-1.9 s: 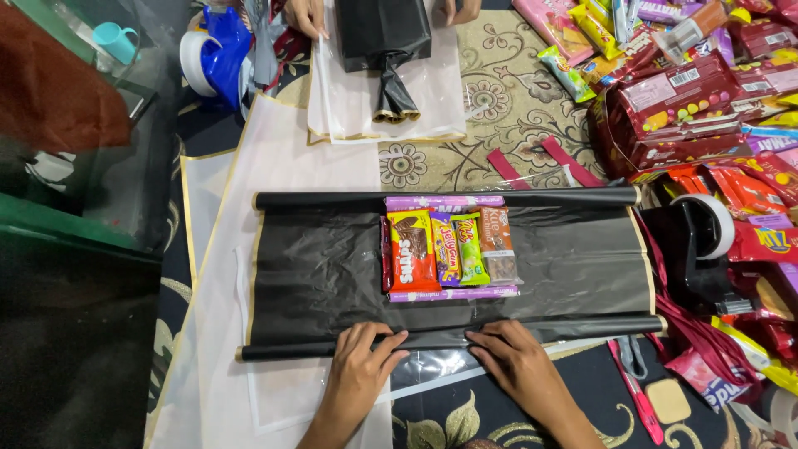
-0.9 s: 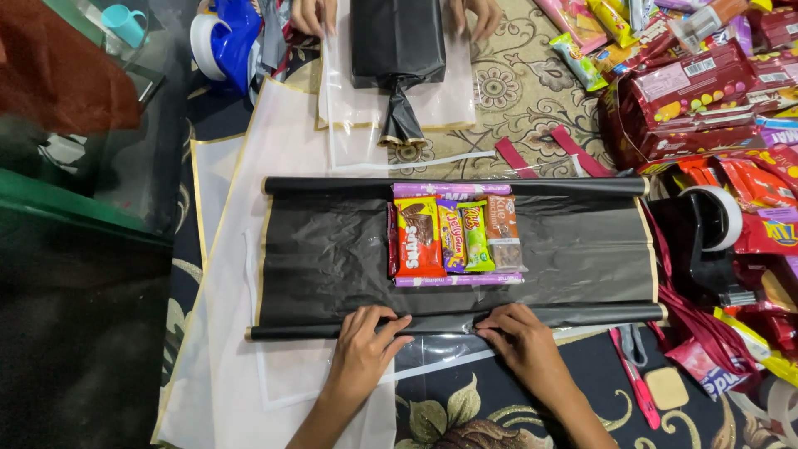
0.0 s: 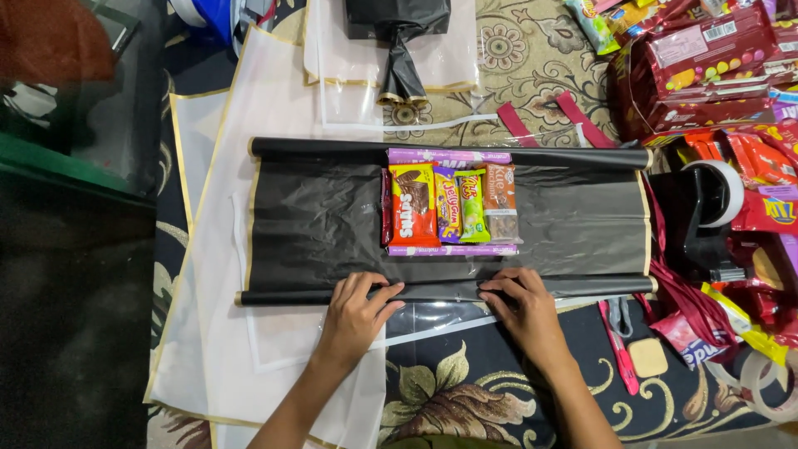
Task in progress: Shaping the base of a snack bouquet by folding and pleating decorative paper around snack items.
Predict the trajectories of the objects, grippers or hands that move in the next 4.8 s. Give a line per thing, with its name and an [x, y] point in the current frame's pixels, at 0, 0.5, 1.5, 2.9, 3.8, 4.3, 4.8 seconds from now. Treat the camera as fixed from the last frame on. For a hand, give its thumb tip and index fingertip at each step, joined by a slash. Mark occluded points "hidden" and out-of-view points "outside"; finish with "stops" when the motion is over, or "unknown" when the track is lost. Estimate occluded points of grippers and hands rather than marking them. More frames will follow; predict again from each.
left hand: [402, 303]/[399, 291] [396, 295]/[381, 278] [385, 289]/[376, 289] [379, 286]/[387, 286] [378, 287]/[386, 287] [407, 303]/[415, 289] [415, 299]/[416, 293]
right hand: [482, 296]/[484, 289] [482, 295]/[486, 275] [495, 290]/[494, 286] [497, 287]/[494, 287] [495, 289]/[494, 287] [493, 288]/[486, 285] [476, 298]/[474, 286]

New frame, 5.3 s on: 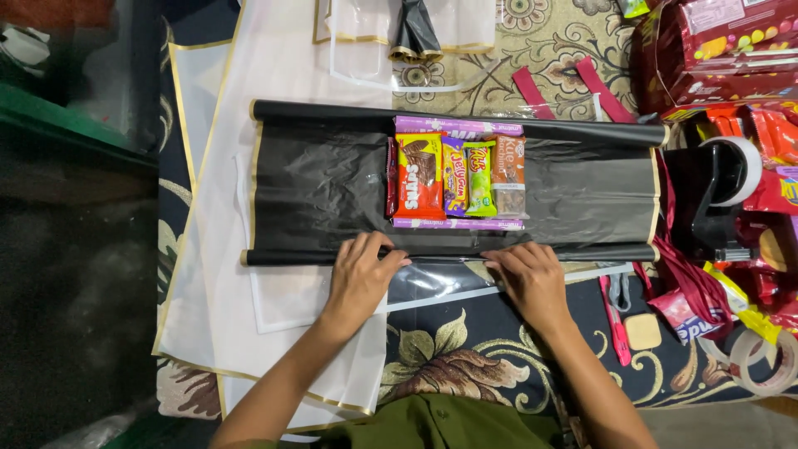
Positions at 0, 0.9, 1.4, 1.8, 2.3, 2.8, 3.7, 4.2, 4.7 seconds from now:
left hand: [408, 260]/[400, 259] [407, 259]/[405, 248] [398, 240]/[404, 244] [398, 235]/[403, 240] [403, 236]/[404, 234] [441, 230]/[442, 228] [438, 233]/[439, 235] [425, 226]/[432, 227] [444, 228]/[457, 225]
right hand: [487, 262]/[489, 259] [493, 258]/[493, 251] [508, 246]/[502, 240] [494, 248]/[501, 238] [475, 235]/[477, 236] [477, 234]/[478, 234] [493, 229]/[485, 236] stops

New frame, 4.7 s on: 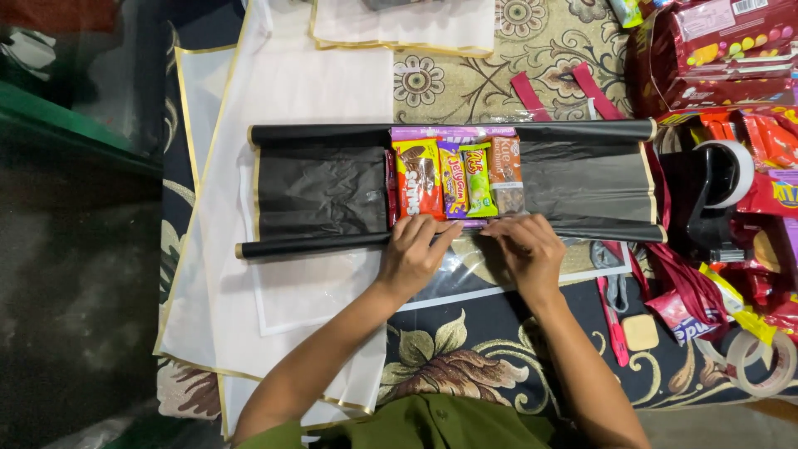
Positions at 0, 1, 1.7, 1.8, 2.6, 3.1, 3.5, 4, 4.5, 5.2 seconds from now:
strip of clear tape: hidden [724, 233] [732, 249] [730, 252] [722, 267] [496, 263] [464, 248] [465, 234] [467, 230] [476, 225]
right hand: [492, 226]/[484, 232] [732, 238]/[731, 241] [742, 265]/[746, 273] [733, 264]/[735, 272] [725, 273]/[723, 279] [499, 261]/[500, 261] [468, 244]/[463, 244] [487, 245]/[471, 234] [484, 246]/[469, 231] [487, 224]/[481, 221]

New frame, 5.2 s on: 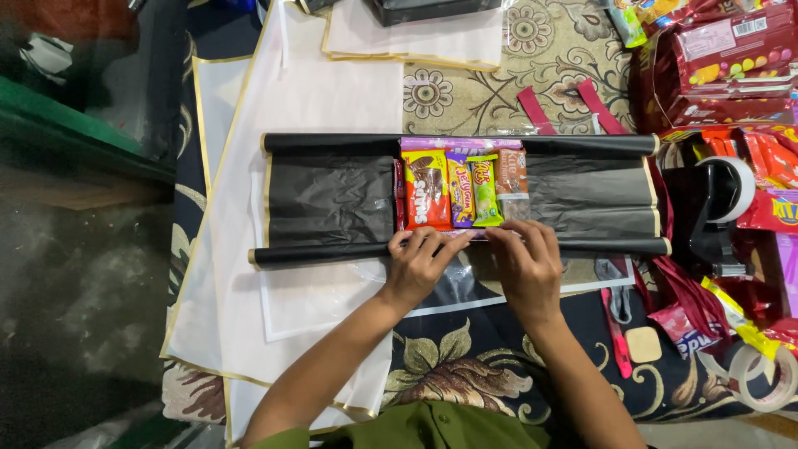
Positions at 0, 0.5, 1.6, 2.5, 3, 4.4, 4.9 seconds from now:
strip of clear tape: [483, 233] [471, 248] [470, 246] [471, 253] [472, 247] hidden hidden
left hand: [459, 244]/[467, 236] [458, 243]/[464, 235] [453, 240]/[466, 233] [453, 238]/[465, 233] [456, 238]/[468, 233] [470, 305]/[472, 286] [475, 274]/[456, 250]
right hand: [494, 233]/[488, 229] [483, 263]/[474, 253] [500, 262]/[474, 248] [486, 266]/[476, 255] [470, 252]/[469, 253] [467, 185]/[467, 189] [453, 161]/[463, 159]

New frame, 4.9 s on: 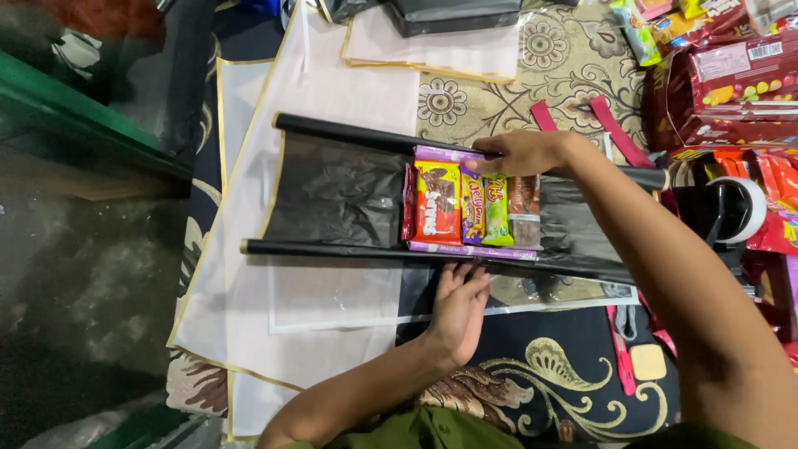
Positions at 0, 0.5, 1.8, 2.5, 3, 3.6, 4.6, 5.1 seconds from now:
snack bouquet in black gold-edged paper: [474, 205] [451, 170] [489, 198] [488, 198] [485, 197] [486, 202] [492, 201] [483, 201]
left hand: [483, 278]/[465, 254] [420, 222]/[388, 192] [429, 219]/[412, 189] [438, 306]/[435, 279] [455, 317]/[434, 269] [471, 310]/[466, 270] [461, 274]/[461, 285] [477, 283]/[482, 285]
right hand: [468, 166]/[477, 165] [517, 161]/[515, 131] [548, 229]/[552, 203] [512, 315]/[524, 276] [490, 324]/[506, 280] [479, 321]/[490, 280] [503, 321]/[511, 276] [484, 353]/[472, 316]

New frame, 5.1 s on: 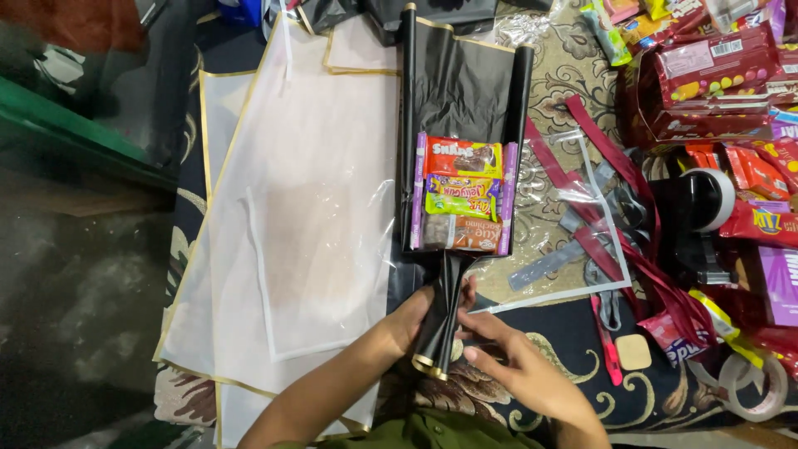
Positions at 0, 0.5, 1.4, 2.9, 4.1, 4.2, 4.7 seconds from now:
left hand: [462, 278]/[466, 280] [456, 283]/[456, 278] [450, 270]/[466, 275] [460, 265]/[476, 272] [465, 280]/[470, 277] [468, 275]/[474, 278] [461, 289]/[445, 289]

